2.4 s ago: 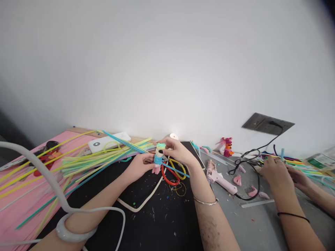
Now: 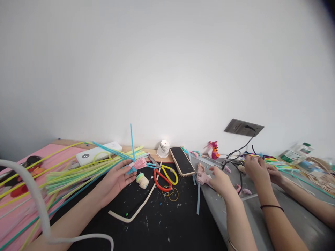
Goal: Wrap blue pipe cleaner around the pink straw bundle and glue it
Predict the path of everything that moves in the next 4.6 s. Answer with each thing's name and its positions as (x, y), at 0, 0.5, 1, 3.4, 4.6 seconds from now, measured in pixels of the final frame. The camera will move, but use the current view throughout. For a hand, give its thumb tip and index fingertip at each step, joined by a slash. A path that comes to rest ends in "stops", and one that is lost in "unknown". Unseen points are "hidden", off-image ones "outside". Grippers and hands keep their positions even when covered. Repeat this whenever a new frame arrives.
pink bundle wrapped with blue pipe cleaner: (137, 165) (140, 170) (139, 172) (142, 172) (141, 174)
pink hot glue gun: (205, 177) (210, 158) (168, 175) (163, 177) hidden
left hand: (133, 166)/(132, 161) (139, 168)/(140, 165) (142, 169)/(138, 173) (144, 172)/(143, 173) (144, 173)/(143, 174)
right hand: (211, 178)/(206, 172) (206, 165)/(205, 164) (165, 183)/(160, 176) (161, 186)/(162, 191) unknown

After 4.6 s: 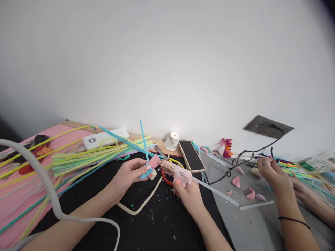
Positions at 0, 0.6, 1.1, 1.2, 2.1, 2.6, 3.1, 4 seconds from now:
pink bundle wrapped with blue pipe cleaner: (150, 167) (151, 166) (150, 166) (150, 166) (150, 167) (149, 164) (150, 165) (154, 173)
pink hot glue gun: hidden (174, 177) (176, 176) (177, 175) (181, 172) (213, 169) (221, 180) (222, 183)
left hand: (153, 166)/(152, 166) (153, 165)/(152, 165) (153, 165)/(152, 165) (153, 165)/(152, 165) (153, 165)/(150, 166) (149, 161)/(148, 159) (150, 163)/(150, 162) (158, 178)/(157, 168)

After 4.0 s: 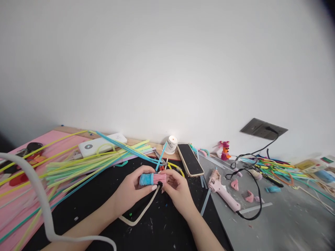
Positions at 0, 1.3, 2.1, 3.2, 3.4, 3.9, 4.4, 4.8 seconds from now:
left hand: (157, 184)/(156, 174) (154, 181)/(154, 178) stops

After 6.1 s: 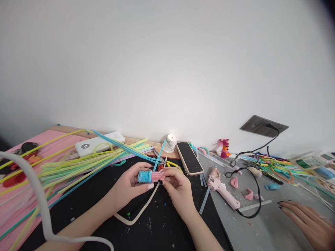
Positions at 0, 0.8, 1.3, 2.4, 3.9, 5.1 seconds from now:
pink bundle wrapped with blue pipe cleaner: (151, 177) (155, 192) (155, 194) (154, 188) (151, 175) (151, 174)
left hand: (153, 183)/(152, 169) (154, 190)/(152, 184) (153, 195)/(152, 188) (154, 185)/(152, 181) (148, 178)/(150, 174) (146, 172)/(149, 168)
right hand: (162, 180)/(162, 177) (167, 174)/(164, 175) (166, 174)/(168, 183) (166, 173)/(166, 179) (159, 186)/(156, 190) (157, 186)/(152, 187)

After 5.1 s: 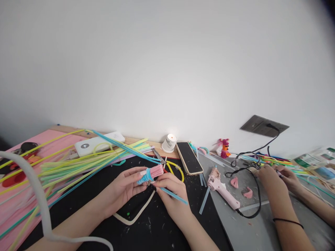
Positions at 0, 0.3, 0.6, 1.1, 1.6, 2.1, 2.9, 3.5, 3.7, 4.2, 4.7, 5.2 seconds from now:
pink bundle wrapped with blue pipe cleaner: (151, 174) (149, 167) (151, 172) (150, 175) (151, 176) (144, 164) (148, 172) (151, 177) (151, 177) (150, 176) (152, 185) (152, 184)
left hand: (146, 172)/(148, 168) (144, 169)/(146, 163) (148, 176)/(148, 169) (149, 176)/(147, 172) (149, 176)/(150, 170) (141, 168)/(144, 161) (147, 169)/(150, 167) (154, 184)/(156, 175) (151, 182)/(153, 172) (151, 180)/(153, 179) (151, 187)/(157, 185) (150, 186)/(156, 182)
right hand: (157, 186)/(152, 187) (163, 184)/(158, 180) (168, 176)/(166, 177) (174, 167)/(173, 177) (168, 170)/(164, 174) (164, 176)/(161, 174) (160, 181)/(161, 176) (156, 182)/(159, 184) (157, 182)/(159, 185) (157, 182)/(160, 185) (165, 175)/(168, 184) (164, 175)/(169, 185)

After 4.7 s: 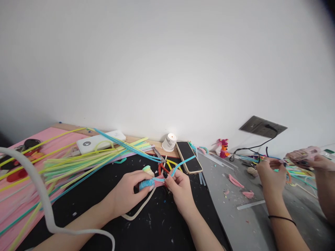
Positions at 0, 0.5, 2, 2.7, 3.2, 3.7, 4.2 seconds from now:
pink bundle wrapped with blue pipe cleaner: (152, 183) (152, 182) (152, 178) (151, 176) (149, 173) (148, 172) (151, 174)
left hand: (151, 185)/(157, 183) (151, 184)/(156, 180) (150, 181)/(154, 172) (149, 178)/(151, 170) (147, 175)/(147, 171) (146, 175)/(149, 171) (151, 175)/(153, 170)
right hand: (165, 173)/(168, 182) (164, 173)/(168, 183) (163, 174)/(167, 186) (162, 177)/(169, 188) (157, 184)/(158, 193) (157, 185)/(154, 191) (156, 182)/(155, 188)

